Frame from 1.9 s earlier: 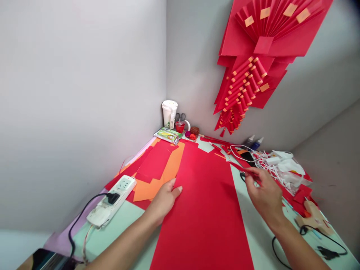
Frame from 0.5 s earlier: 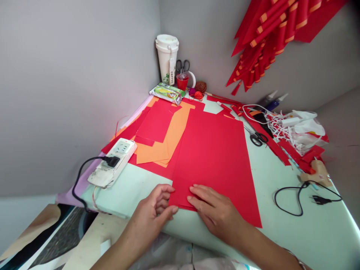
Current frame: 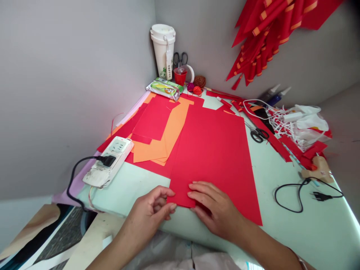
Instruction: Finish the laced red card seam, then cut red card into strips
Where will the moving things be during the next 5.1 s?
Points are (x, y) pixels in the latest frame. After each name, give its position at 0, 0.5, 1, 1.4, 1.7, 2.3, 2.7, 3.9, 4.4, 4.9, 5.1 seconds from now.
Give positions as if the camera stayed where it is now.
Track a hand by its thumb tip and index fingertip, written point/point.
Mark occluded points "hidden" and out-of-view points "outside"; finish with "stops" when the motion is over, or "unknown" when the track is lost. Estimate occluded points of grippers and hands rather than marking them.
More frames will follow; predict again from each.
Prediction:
left hand: (177, 203)/(174, 198) (176, 203)/(173, 200) (177, 202)/(172, 203) (177, 204)/(172, 203) (174, 206)/(171, 198) (173, 196)/(167, 193) (172, 198)/(168, 199) stops
right hand: (197, 208)/(188, 196) (194, 211)/(189, 201) (194, 212)/(188, 202) (193, 211)/(187, 201) (193, 211)/(187, 202) (193, 211)/(187, 201) (192, 213)/(188, 202) (195, 212)/(191, 207) (194, 212)/(187, 203) stops

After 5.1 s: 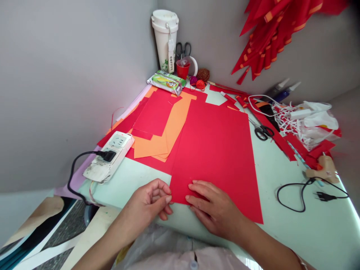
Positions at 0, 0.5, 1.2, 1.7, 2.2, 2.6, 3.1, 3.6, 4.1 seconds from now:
left hand: (175, 195)/(169, 196) (172, 204)/(166, 194) (173, 196)/(169, 196) (173, 196)/(170, 196) (174, 195)/(170, 196) (174, 196)/(170, 195) (162, 193)/(166, 186) (166, 179)/(171, 175) (167, 178)/(171, 175)

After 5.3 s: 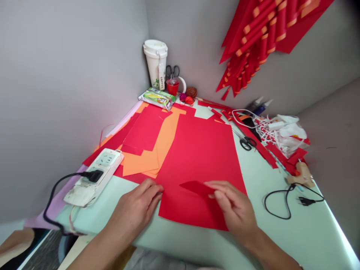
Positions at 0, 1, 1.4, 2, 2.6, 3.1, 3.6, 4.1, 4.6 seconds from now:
large red card sheet: (201, 164) (205, 163) (206, 165) (208, 164) (206, 160) (206, 157) (206, 155) (208, 153) (208, 153)
small folded red card piece: (198, 188) (236, 133) stops
left hand: (160, 194)/(164, 192) (161, 193)/(165, 189) (161, 193)/(166, 191) (159, 193)/(165, 195) (163, 189)/(163, 193) (167, 186)/(161, 194) (171, 182)/(159, 192) stops
right hand: (218, 192)/(208, 188) (255, 214)/(248, 197) (249, 218)/(241, 204) (248, 220)/(239, 204) (249, 211)/(240, 202) (244, 204)/(240, 201) (243, 196)/(242, 201) (242, 192)/(250, 207) (240, 189)/(241, 196)

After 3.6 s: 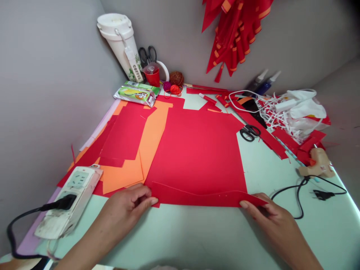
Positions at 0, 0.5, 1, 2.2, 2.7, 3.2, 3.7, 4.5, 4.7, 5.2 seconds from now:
left hand: (157, 198)/(145, 210) (159, 196)/(148, 208) (157, 196)/(147, 207) (157, 194)/(149, 206) (157, 195)/(149, 206) (155, 197)/(148, 202) (157, 209)/(169, 208) (176, 231)/(174, 202) (178, 233)/(173, 202) (180, 232)/(171, 201)
right hand: (243, 203)/(243, 206) (243, 198)/(253, 214) (240, 195)/(243, 199) (242, 195)/(249, 182) (240, 199)/(238, 186) (240, 199)/(238, 186) (241, 202)/(235, 191) (249, 226)/(224, 204) (249, 228)/(223, 206) (246, 227)/(224, 207)

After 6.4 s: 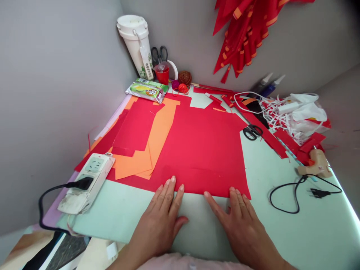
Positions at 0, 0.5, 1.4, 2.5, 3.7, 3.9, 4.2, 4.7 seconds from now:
left hand: (185, 214)/(184, 188) (186, 211)/(188, 186) (201, 222)/(198, 192) (200, 222)/(200, 188) (230, 230)/(223, 195) (219, 227)/(213, 193) (201, 223)/(197, 194) (181, 218)/(180, 195)
right hand: (235, 216)/(209, 196) (229, 213)/(207, 193) (214, 216)/(206, 194) (240, 217)/(225, 197) (256, 218)/(242, 199) (257, 219)/(243, 199) (259, 220)/(242, 200) (259, 221)/(241, 200)

